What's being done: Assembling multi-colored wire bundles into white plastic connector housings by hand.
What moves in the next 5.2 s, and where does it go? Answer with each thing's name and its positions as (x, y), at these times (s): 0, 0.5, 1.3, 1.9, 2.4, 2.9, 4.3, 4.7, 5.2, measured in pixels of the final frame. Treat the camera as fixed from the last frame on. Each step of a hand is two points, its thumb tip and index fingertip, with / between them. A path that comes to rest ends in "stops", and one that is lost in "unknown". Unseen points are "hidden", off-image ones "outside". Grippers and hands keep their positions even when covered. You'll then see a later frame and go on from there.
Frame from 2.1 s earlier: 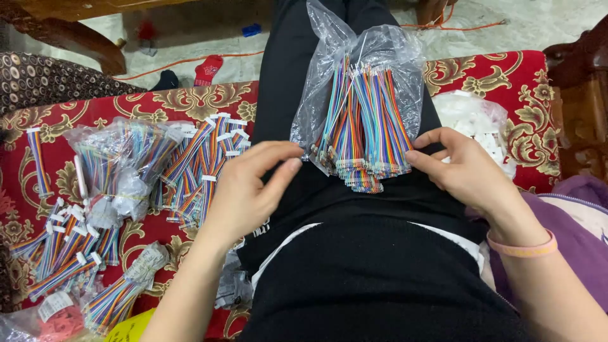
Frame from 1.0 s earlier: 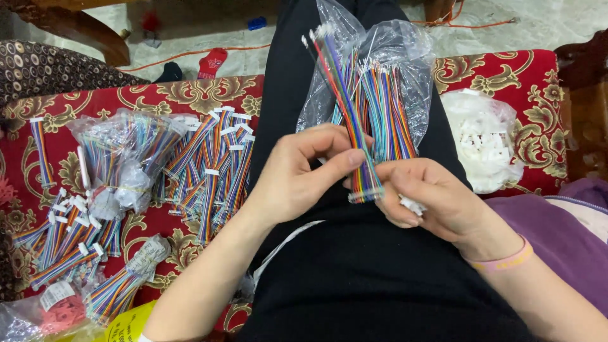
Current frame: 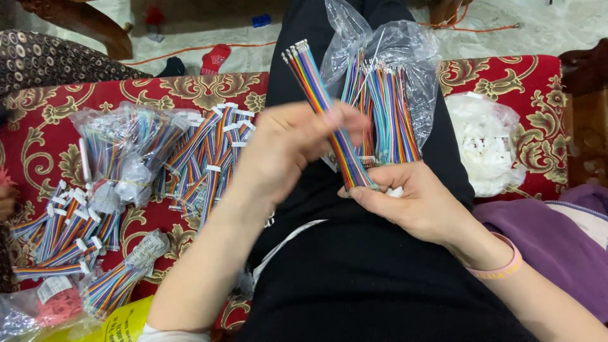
rainbow ribbon wire bundle: (329, 120) (316, 194) (320, 196) (319, 198) (320, 197) (321, 197) (314, 194) (303, 204) (305, 205)
handful of white connector housings: (394, 192) (428, 151) (412, 160) (408, 161) (409, 164) (414, 163) (387, 177) (376, 182) (379, 196)
left hand: (337, 117)/(357, 122) (368, 158)/(365, 172) (356, 173)/(364, 176) (356, 172)/(361, 175) (355, 171)/(361, 172) (354, 170)/(359, 169) (341, 168)/(347, 170) (330, 185)/(339, 186) (332, 186)/(342, 185)
right hand: (352, 192)/(341, 195) (385, 131)/(359, 135) (365, 144)/(357, 159) (362, 143)/(380, 178) (368, 147)/(345, 148) (370, 148)/(369, 169) (377, 133)/(336, 143) (354, 163)/(332, 133) (350, 178)/(343, 168)

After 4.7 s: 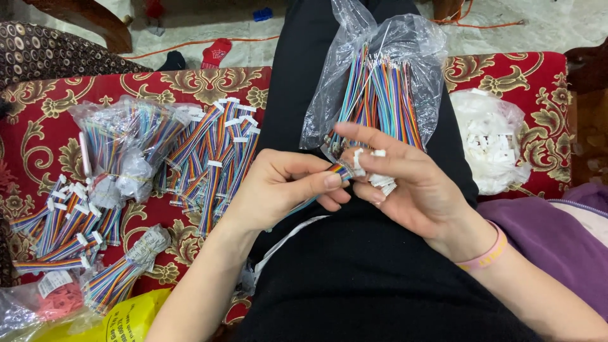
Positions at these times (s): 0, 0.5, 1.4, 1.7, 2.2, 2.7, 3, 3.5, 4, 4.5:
rainbow ribbon wire bundle: (308, 200) (310, 201) (288, 205) (287, 204) (286, 205) (293, 204) (322, 187) (324, 184) (327, 178) (319, 192)
handful of white connector housings: (382, 179) (385, 193) (392, 187) (394, 187) (394, 187) (387, 178) (383, 177) (380, 177) (378, 176) (376, 183)
white plastic connector housing: (358, 161) (359, 171) (348, 186) (348, 186) (348, 185) (344, 188) (340, 187) (340, 182) (341, 177) (339, 182)
left hand: (336, 182)/(345, 183) (338, 182)/(347, 182) (332, 198)/(335, 207) (331, 199)/(333, 207) (332, 196)/(331, 206) (332, 198)/(325, 210) (329, 199)/(322, 209) (331, 192)/(325, 206) (335, 187)/(331, 202) (325, 189)/(313, 214)
right hand: (360, 159)/(337, 129) (355, 175)/(349, 164) (358, 191)/(344, 183) (358, 188)/(343, 185) (356, 189)/(343, 183) (351, 191)/(341, 182) (348, 188)/(338, 180) (345, 184)/(344, 180) (341, 181)/(341, 179) (336, 185)/(339, 186)

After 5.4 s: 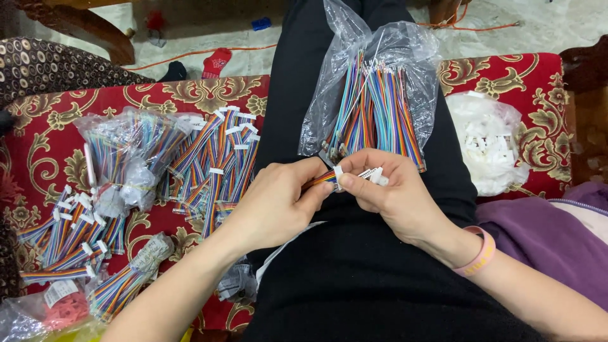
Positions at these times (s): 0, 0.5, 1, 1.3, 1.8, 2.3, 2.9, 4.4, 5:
rainbow ribbon wire bundle: (321, 180) (320, 181) (316, 183) (321, 181) (324, 183) (322, 183) (330, 182) hidden (216, 204)
handful of white connector housings: (375, 177) (375, 176) (376, 176) (375, 175) (375, 175) (376, 177) (379, 176) (460, 169) (464, 163)
left hand: (328, 186)/(312, 197) (330, 185)/(309, 197) (324, 188)/(307, 201) (331, 187)/(311, 198) (323, 177)/(311, 188) (318, 184)/(318, 196) (320, 179)/(324, 184) (267, 148)/(260, 126) (401, 180)/(403, 151)
right hand: (342, 178)/(340, 176) (342, 177)/(336, 175) (342, 178)/(337, 175) (344, 176)/(337, 172) (341, 178)/(334, 176) (341, 180)/(333, 177) (344, 176)/(336, 172) (415, 166)/(422, 159) (423, 151)/(422, 164)

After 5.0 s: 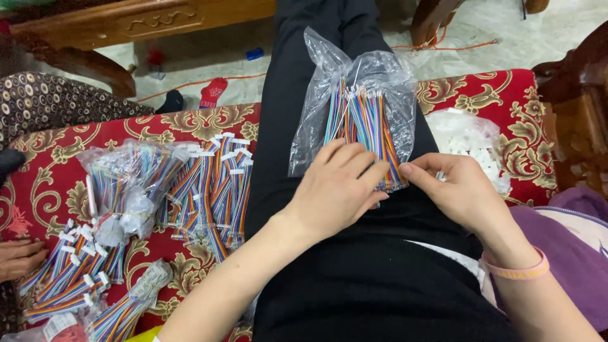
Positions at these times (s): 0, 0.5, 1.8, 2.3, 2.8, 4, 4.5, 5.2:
rainbow ribbon wire bundle: (389, 141) (387, 139) (331, 129) (305, 157) (315, 217) stops
handful of white connector housings: (441, 177) (428, 179) (391, 204) (374, 221) (404, 169) hidden (379, 185) (379, 185)
left hand: (383, 196)/(382, 170) (384, 183)/(379, 179) (362, 170)/(369, 161) (290, 115)/(309, 103) (351, 191)/(356, 198) (345, 190)/(349, 197) stops
right hand: (402, 168)/(403, 180) (390, 171)/(390, 184) (350, 207)/(347, 219) (336, 232)/(319, 229) (358, 154)/(345, 170) (350, 157)/(363, 193) stops

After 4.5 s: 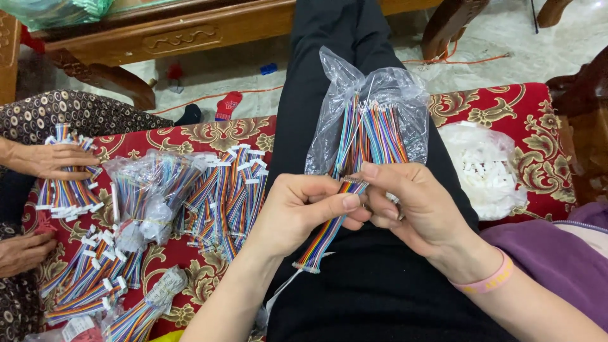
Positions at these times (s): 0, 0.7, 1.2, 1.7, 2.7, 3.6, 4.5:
rainbow ribbon wire bundle: (329, 226) (328, 227) (329, 230) (311, 206) (320, 225) (307, 244) (302, 242)
handful of white connector housings: (392, 197) (392, 197) (410, 182) (390, 183) (378, 212) (409, 223) (399, 209)
left hand: (356, 203)/(360, 207) (355, 202)/(361, 207) (364, 200)/(369, 206) (328, 173)/(340, 175) (348, 211)/(359, 209) (355, 239)/(358, 245) (350, 231)/(352, 243)
right hand: (363, 167)/(377, 205) (362, 169)/(374, 202) (357, 173)/(350, 179) (402, 152)/(354, 145) (359, 198)/(341, 175) (374, 217)/(359, 210) (369, 223)/(357, 210)

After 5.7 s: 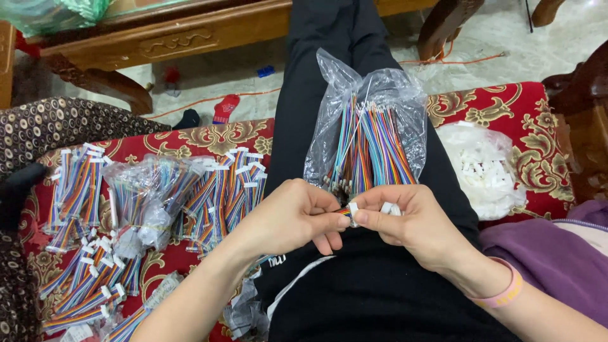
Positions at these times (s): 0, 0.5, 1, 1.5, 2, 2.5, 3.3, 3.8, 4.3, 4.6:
rainbow ribbon wire bundle: (337, 218) (329, 228) (328, 208) (328, 206) (291, 204) (322, 201) (340, 209) (333, 213) stops
handful of white connector housings: (390, 209) (386, 215) (389, 202) (389, 201) (397, 212) (388, 197) (382, 201) stops
white plastic connector housing: (353, 214) (350, 216) (353, 203) (354, 202) (361, 193) (355, 195) (349, 203) stops
left hand: (343, 225)/(345, 237) (335, 219)/(339, 238) (332, 208)/(331, 223) (341, 208)/(348, 203) (336, 205)/(342, 201) (339, 208)/(336, 188) (338, 205)/(337, 218) (327, 211)/(327, 224) (324, 209)/(323, 219) (326, 209)/(329, 219)
right hand: (359, 218)/(353, 211) (350, 215)/(345, 208) (356, 207)/(350, 200) (357, 204)/(350, 200) (363, 192)/(362, 197) (359, 194)/(353, 193) (352, 204)/(345, 202) stops

